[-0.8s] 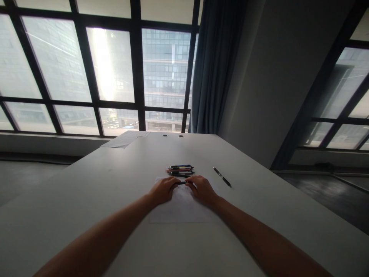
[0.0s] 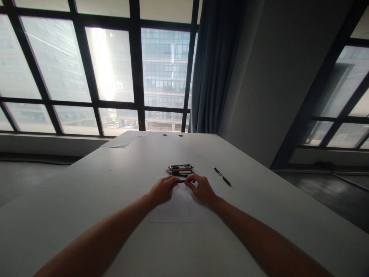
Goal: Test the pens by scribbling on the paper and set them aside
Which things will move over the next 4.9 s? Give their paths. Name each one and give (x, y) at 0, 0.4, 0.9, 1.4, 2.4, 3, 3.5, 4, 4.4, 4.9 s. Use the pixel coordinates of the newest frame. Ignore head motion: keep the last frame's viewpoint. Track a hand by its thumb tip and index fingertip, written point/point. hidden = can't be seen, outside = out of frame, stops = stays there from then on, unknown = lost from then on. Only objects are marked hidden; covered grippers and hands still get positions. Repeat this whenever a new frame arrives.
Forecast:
green pen: (180, 182) (181, 182) (181, 182) (181, 183) (179, 181) (190, 186) (195, 181) (206, 170) (201, 178) (201, 181)
white sheet of paper: (180, 199) (180, 199) (180, 199) (180, 199) (180, 199) (180, 199) (180, 199) (188, 193) stops
left hand: (176, 184)/(181, 181) (177, 184)/(182, 182) (177, 184)/(182, 182) (178, 184)/(182, 183) (179, 184)/(179, 178) (175, 184)/(176, 186) (174, 181)/(174, 185) (177, 188)/(177, 184) stops
right hand: (186, 183)/(186, 183) (186, 179)/(187, 183) (185, 182)/(186, 183) (185, 181)/(187, 187) (185, 182)/(177, 176) (179, 195)/(188, 192) (183, 188)/(192, 186) (200, 161)/(198, 172) (189, 182)/(191, 182) (189, 188)/(192, 188)

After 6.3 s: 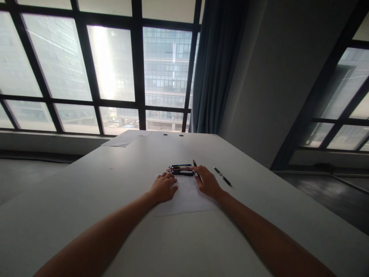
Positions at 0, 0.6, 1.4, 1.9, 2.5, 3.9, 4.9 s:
green pen: (197, 170) (226, 171) (227, 177) stops
black pen: (183, 174) (183, 174) (183, 174) (187, 177) (175, 173) (182, 177) (180, 181)
left hand: (177, 186)/(178, 182) (177, 187)/(178, 182) (177, 187)/(178, 182) (177, 186)/(178, 182) (178, 175)/(179, 173) (178, 181)/(179, 177) (180, 183)/(181, 182)
right hand: (197, 175)/(190, 168) (226, 174)/(223, 168) (204, 173)/(199, 171) (193, 181)/(192, 178) (183, 180)/(183, 180) (194, 176)/(192, 174) (186, 179)/(186, 184)

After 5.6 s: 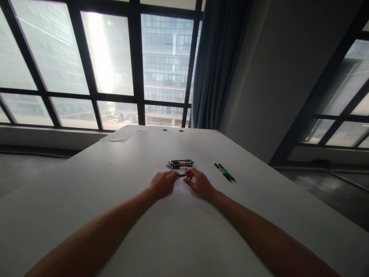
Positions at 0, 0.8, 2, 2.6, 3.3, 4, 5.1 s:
black pen: (180, 175) (180, 177) (175, 177) (174, 176) (167, 175) (166, 176) (163, 176)
right hand: (185, 178)/(185, 176) (187, 178)/(185, 175) (201, 175)/(194, 174) (186, 178)/(184, 176) (185, 179)/(184, 180) (185, 180)/(185, 181) (197, 174)/(198, 175)

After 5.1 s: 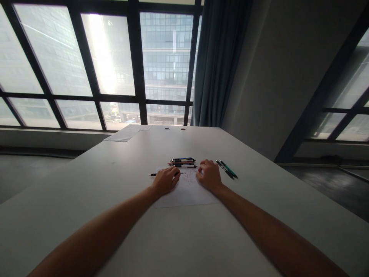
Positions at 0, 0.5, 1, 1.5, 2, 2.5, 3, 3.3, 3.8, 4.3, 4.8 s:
thin pen refill: (183, 174) (183, 175) (186, 175) (195, 171) (195, 176) (193, 175) (190, 176) stops
right hand: (199, 172)/(199, 173) (190, 176)/(187, 173) (191, 175)/(190, 176) (200, 174)/(201, 176) (204, 168)/(202, 170) (195, 176)/(195, 177) (193, 177)/(193, 177) (193, 176)/(193, 177) (193, 175)/(193, 176) stops

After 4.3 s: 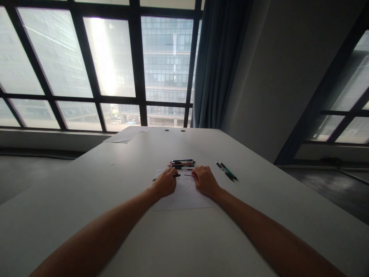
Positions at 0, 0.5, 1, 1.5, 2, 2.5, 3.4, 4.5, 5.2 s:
black pen: (167, 178) (167, 178) (171, 173) (172, 175) (174, 175) (176, 176) (177, 177) (181, 176) (182, 177)
thin pen refill: (190, 175) (189, 176) (196, 170) (196, 169) (189, 173) hidden hidden hidden hidden
right hand: (193, 175)/(192, 176) (195, 175)/(193, 176) (196, 171)/(192, 165) (198, 173)/(197, 175) (193, 172)/(192, 175) (191, 174)/(190, 176) (200, 172)/(199, 174) (190, 175)/(188, 177) (188, 175)/(188, 177)

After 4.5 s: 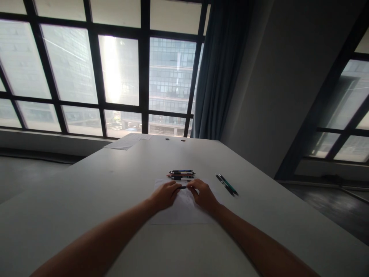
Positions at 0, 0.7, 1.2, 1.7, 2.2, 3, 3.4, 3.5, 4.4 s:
black pen: (180, 188) (182, 189) (182, 189) (182, 189) (186, 184) (192, 188) (213, 175) (216, 175) (211, 182)
left hand: (179, 190)/(183, 187) (180, 191)/(184, 189) (181, 191)/(185, 189) (182, 191)/(185, 189) (181, 187)/(184, 184) (189, 212)/(193, 199) (185, 201)/(187, 195) stops
right hand: (190, 187)/(187, 189) (187, 187)/(187, 189) (187, 187)/(189, 191) (187, 188)/(189, 192) (197, 178)/(196, 180) (190, 190)/(188, 189) (203, 172)/(201, 180) (201, 176)/(202, 181) (201, 188)/(202, 191)

